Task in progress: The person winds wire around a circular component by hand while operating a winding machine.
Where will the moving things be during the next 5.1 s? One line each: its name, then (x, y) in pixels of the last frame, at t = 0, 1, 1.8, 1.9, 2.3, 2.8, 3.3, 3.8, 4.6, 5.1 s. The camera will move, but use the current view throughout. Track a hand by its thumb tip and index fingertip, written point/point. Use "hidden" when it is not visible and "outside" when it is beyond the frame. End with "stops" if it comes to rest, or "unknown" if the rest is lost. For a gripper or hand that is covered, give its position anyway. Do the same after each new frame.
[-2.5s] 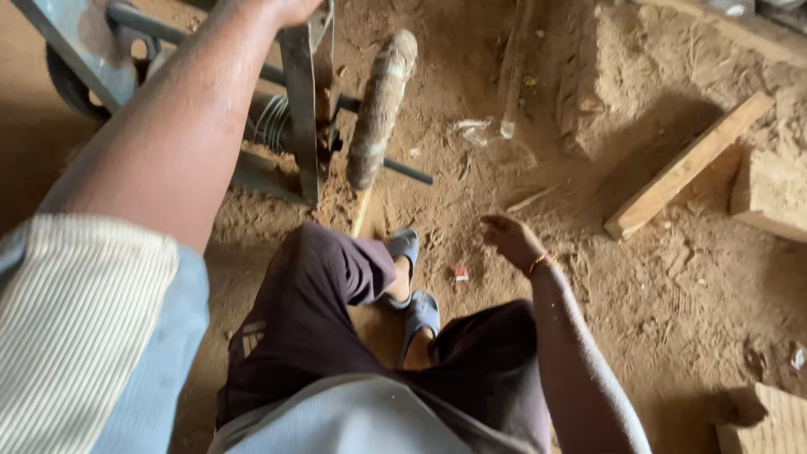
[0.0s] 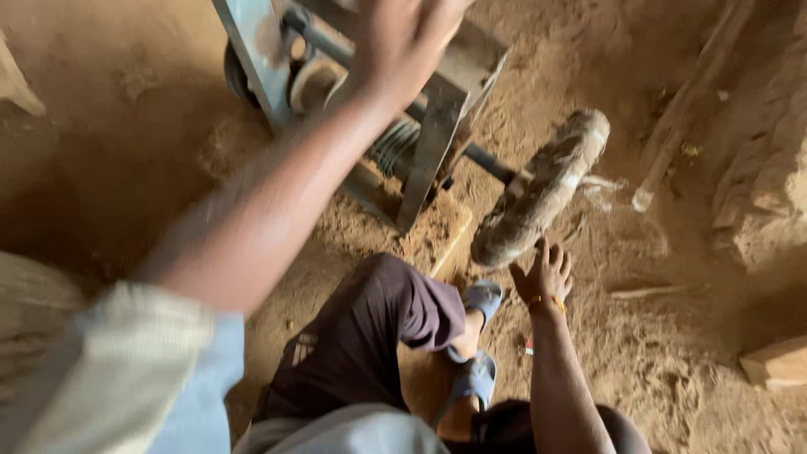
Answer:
cloth-wrapped crank wheel with handle: (540, 189) (540, 189) (540, 189) (540, 189) (540, 189) (538, 175) (501, 143) (492, 153) (504, 153) (518, 152)
thin wire coiled on a winch drum: (393, 148) (367, 124) (361, 117) (362, 119) (365, 119) (359, 127) (357, 122) (359, 123) (363, 127) (368, 132)
right hand: (511, 266)/(544, 236) (507, 268)/(538, 235) (505, 266)/(538, 236) (505, 269)/(540, 237) (502, 280)/(538, 247) (553, 208)/(575, 204) (612, 204)/(640, 224) (503, 246)/(517, 253) (516, 227)/(530, 234) (522, 229)/(536, 237)

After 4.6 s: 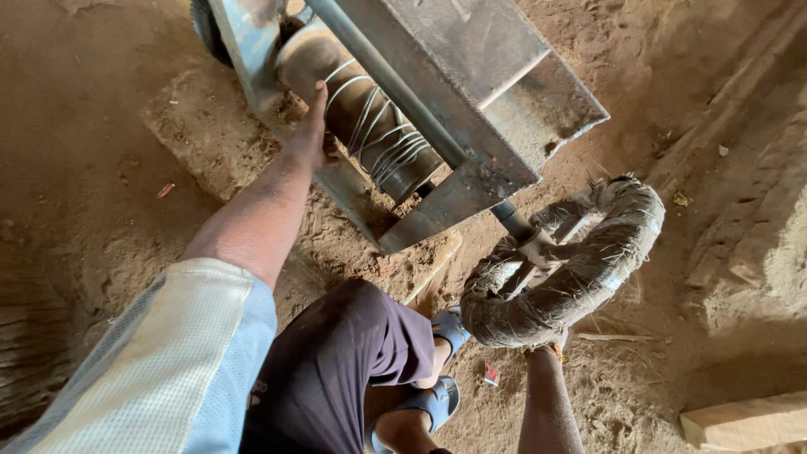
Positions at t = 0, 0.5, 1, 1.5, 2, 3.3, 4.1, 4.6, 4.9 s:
thin wire coiled on a winch drum: (375, 130) (385, 134) (388, 133) (377, 124) (371, 124) (383, 134) (378, 132) (382, 132) (395, 130)
left hand: (320, 85)/(326, 110) (322, 81)/(327, 108) (322, 81)/(318, 114) (317, 83)/(322, 110) (328, 74)/(323, 104) (355, 97)/(324, 113) (326, 76)/(304, 92) (328, 59)/(296, 55) (304, 118)/(296, 126)
right hand: (514, 289)/(526, 298) (519, 291)/(531, 302) (513, 300)/(525, 312) (519, 286)/(532, 299) (636, 248)/(655, 263) (500, 335)/(519, 330) (504, 342)/(521, 334) (505, 340)/(524, 329) (501, 328)/(520, 322)

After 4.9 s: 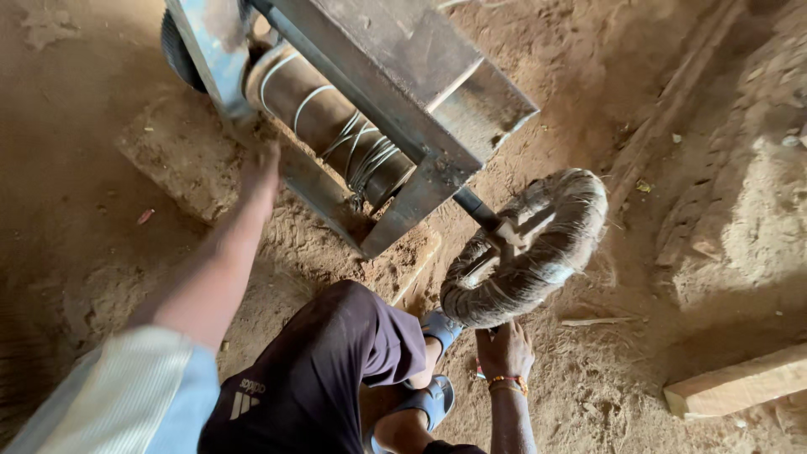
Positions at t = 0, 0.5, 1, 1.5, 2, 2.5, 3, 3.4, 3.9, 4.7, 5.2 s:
cloth-wrapped crank wheel with handle: (525, 250) (540, 213) (551, 212) (535, 234) (527, 254) (563, 260) (557, 262) (543, 252) (548, 252) (549, 259) (554, 257)
left hand: (275, 137)/(269, 145) (228, 300)/(234, 295) (223, 350)/(238, 317) (443, 312)/(451, 279) (465, 330)/(472, 297) (521, 336)/(518, 271) (500, 333)/(488, 268) (507, 342)/(497, 282) (508, 334)/(496, 271) (494, 340)/(482, 275) (516, 332)/(503, 268)
right hand: (479, 323)/(498, 315) (480, 303)/(500, 293) (517, 294)/(533, 287) (500, 324)/(520, 315) (486, 355)/(504, 340) (571, 309)/(617, 299) (562, 301)/(595, 285) (567, 329)/(629, 306) (493, 322)/(515, 297) (509, 304)/(546, 290) (539, 336)/(564, 327)

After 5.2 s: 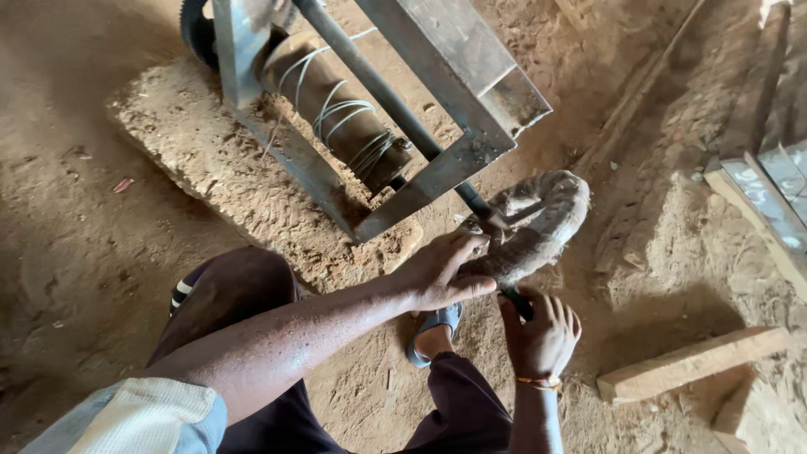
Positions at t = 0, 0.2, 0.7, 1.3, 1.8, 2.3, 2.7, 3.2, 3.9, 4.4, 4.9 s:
cloth-wrapped crank wheel with handle: (523, 231) (521, 233) (509, 240) (502, 227) (490, 237) (492, 233) (495, 239) (505, 237) (497, 229) (498, 233) (489, 238)
left hand: (491, 288)/(482, 239) (469, 277)/(465, 245) (438, 292)/(448, 272) (451, 298)/(457, 268) (432, 311)/(447, 257) (459, 300)/(453, 266) (474, 284)/(473, 250) (472, 284)/(472, 262) (460, 297)/(464, 270) (478, 284)/(469, 267) (460, 299)/(454, 268)
right hand: (506, 298)/(527, 291) (481, 304)/(501, 306) (487, 313)/(505, 308) (506, 215)/(539, 183) (525, 187)/(536, 168) (527, 174)/(521, 167) (539, 172)/(534, 179) (565, 227)/(579, 234) (564, 194)/(563, 212) (555, 197)/(554, 215) (535, 218)/(535, 215)

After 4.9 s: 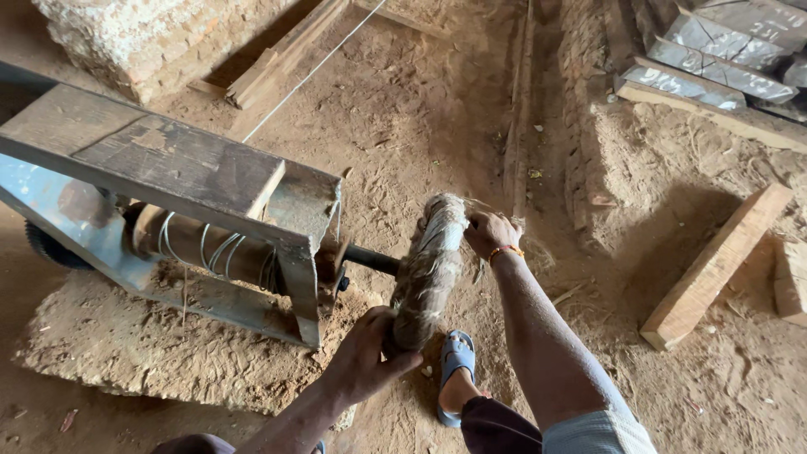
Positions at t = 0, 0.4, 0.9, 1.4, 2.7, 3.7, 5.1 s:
left hand: (418, 361)/(405, 327) (426, 356)/(409, 298) (428, 353)/(412, 304) (432, 342)/(421, 301) (431, 349)/(401, 283) (432, 360)/(425, 329) (421, 356)/(401, 296)
right hand: (466, 226)/(466, 222) (465, 256)/(464, 240) (466, 261)/(468, 239) (449, 274)/(461, 253) (419, 346)/(430, 332) (413, 293)/(456, 239) (426, 199)/(423, 202)

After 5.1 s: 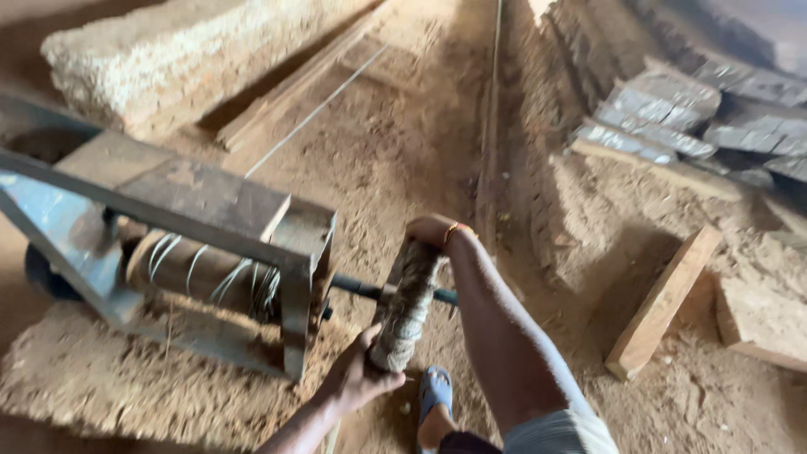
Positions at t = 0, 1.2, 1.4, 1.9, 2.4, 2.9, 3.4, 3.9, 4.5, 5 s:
left hand: (404, 379)/(385, 324) (385, 357)/(392, 336) (388, 364)/(383, 327) (394, 375)/(391, 342) (400, 377)/(394, 347) (405, 377)/(388, 331) (408, 379)/(394, 337) (400, 379)/(397, 331) (402, 380)/(381, 321) (405, 376)/(397, 350)
right hand: (407, 237)/(404, 240) (434, 263)/(454, 261) (433, 250)/(453, 255) (436, 244)/(452, 256) (441, 249)/(445, 254) (439, 282)/(438, 277) (415, 340)/(419, 335) (407, 375)/(413, 376) (418, 383)/(429, 392) (440, 334)/(452, 353)

